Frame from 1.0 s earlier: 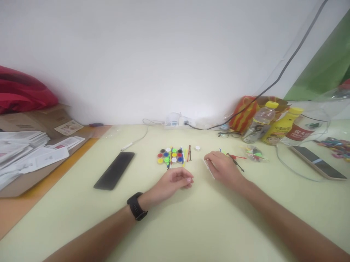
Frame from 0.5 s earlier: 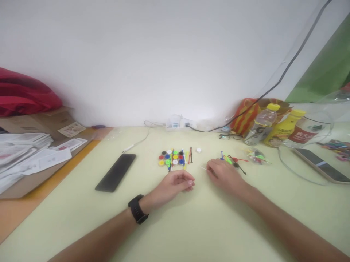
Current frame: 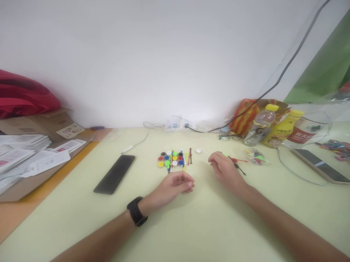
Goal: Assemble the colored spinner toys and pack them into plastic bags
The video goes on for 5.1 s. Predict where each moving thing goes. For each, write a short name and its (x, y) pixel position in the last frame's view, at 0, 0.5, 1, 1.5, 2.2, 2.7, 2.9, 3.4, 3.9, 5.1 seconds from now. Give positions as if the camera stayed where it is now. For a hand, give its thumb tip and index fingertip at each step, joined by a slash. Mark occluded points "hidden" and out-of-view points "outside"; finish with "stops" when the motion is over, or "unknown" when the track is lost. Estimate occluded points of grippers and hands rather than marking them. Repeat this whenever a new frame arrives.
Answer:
white spinner arrow: hidden hidden hidden (207, 165) (190, 176) (188, 185) (188, 185) (191, 184) (192, 185) (194, 187)
white round spinner base: (198, 151) (198, 151) (198, 151) (199, 168) (189, 184) (189, 182) (190, 182) (189, 183) (191, 177) (192, 180)
left hand: (194, 184)/(193, 185) (195, 185)/(194, 186) (195, 185)/(193, 186) (194, 186)/(193, 184) (194, 187)/(193, 185) (196, 185)/(196, 184) (195, 185)/(195, 183) (194, 186)/(191, 187) (192, 179)/(191, 175) (192, 181)/(192, 178)
right hand: (215, 163)/(211, 166) (210, 166)/(205, 157) (209, 167)/(205, 158) (214, 165)/(211, 168) (200, 174)/(195, 173) (198, 185)/(192, 184) (198, 186)/(195, 184) (199, 187)/(194, 184) (204, 175)/(199, 168) (201, 179)/(195, 166)

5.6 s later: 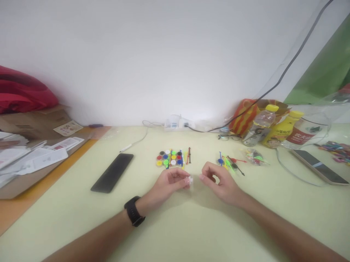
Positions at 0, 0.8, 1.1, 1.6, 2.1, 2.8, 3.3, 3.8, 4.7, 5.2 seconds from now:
white spinner arrow: (192, 183) (193, 187) (193, 184) (192, 186) (191, 189) (194, 184) (194, 183) (193, 182) (209, 165) (205, 168)
white round spinner base: (190, 180) (191, 180) (191, 180) (191, 181) (192, 181) (191, 183) (192, 182) (192, 182) (209, 166) (205, 170)
left hand: (191, 181)/(190, 178) (191, 180)/(191, 178) (192, 181)/(190, 180) (192, 182)/(191, 181) (192, 180)/(191, 179) (194, 186)/(186, 186) (194, 186)/(189, 185) (195, 186)/(189, 188) stops
right hand: (200, 175)/(208, 183) (199, 180)/(196, 162) (197, 180)/(214, 192) (193, 183)/(195, 186) (195, 186)/(191, 183) (199, 184)/(197, 188) (199, 183)/(196, 187) (199, 187)/(194, 189) unknown

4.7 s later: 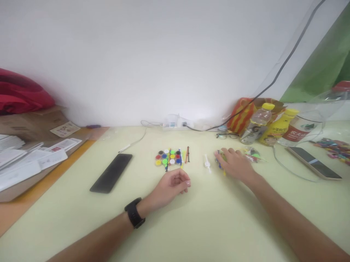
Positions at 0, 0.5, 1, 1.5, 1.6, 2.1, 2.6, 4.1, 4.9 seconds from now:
white spinner arrow: (207, 163) (203, 166) (183, 189) stops
white round spinner base: (207, 164) (204, 168) (185, 190) stops
clear plastic bag: hidden hidden hidden hidden (207, 125) (207, 125) (206, 126) (191, 142) (193, 140)
pile of loose colored spinner parts: (171, 157) (171, 157) (173, 157) (175, 153) (176, 152) (177, 150) (178, 147) stops
left hand: (193, 184)/(189, 184) (192, 184)/(190, 187) (176, 166)/(175, 155) (180, 157)/(181, 148) (181, 156)/(182, 147) (177, 149)/(178, 142) (174, 143)/(173, 133) (173, 127)/(173, 130) (178, 132)/(175, 118)

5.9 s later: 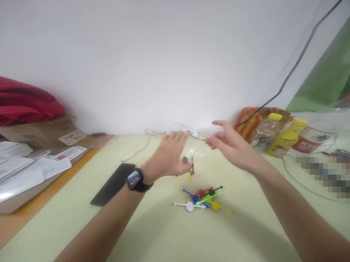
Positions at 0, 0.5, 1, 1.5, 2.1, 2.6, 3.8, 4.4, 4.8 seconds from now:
red spinner: (201, 193) (201, 193) (201, 193) (197, 192) (215, 144) (204, 146) (183, 160) (177, 166) (179, 175)
black spinner: (211, 192) (211, 192) (211, 192) (211, 192) (211, 192) (211, 192) (215, 191) (225, 140) (209, 158)
clear plastic bag: (197, 149) (196, 148) (192, 148) (180, 141) (179, 152) (185, 157) (180, 158) (181, 162) (187, 170)
left hand: (190, 162)/(194, 135) (193, 165)/(198, 139) (186, 162)/(190, 137) (181, 160)/(180, 137) (184, 164)/(186, 142) (193, 167)/(200, 151) (185, 160)/(191, 146) (188, 164)/(195, 148) (196, 175)/(203, 155)
right hand: (208, 135)/(210, 125) (209, 130)/(205, 124) (209, 144)/(207, 140) (203, 197)/(205, 198) (221, 143)/(217, 146) (208, 141)/(208, 139) (213, 192)/(214, 191) (228, 138)/(226, 137) (213, 155)/(214, 157)

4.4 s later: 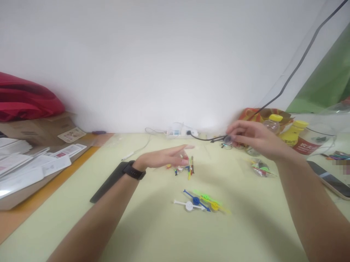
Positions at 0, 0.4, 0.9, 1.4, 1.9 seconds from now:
red spinner: (178, 164) (180, 174) stops
black spinner: (227, 140) (211, 156) (209, 156) (204, 154) (197, 162)
clear plastic bag: (182, 160) (188, 169) stops
left hand: (189, 163)/(196, 147) (198, 174)/(204, 155) (198, 173)/(206, 155) (199, 168)/(207, 151) (199, 167)/(207, 152)
right hand: (230, 138)/(228, 136) (214, 154)/(216, 156) (217, 151)/(212, 153) (210, 148)/(207, 148) (203, 146)/(203, 149)

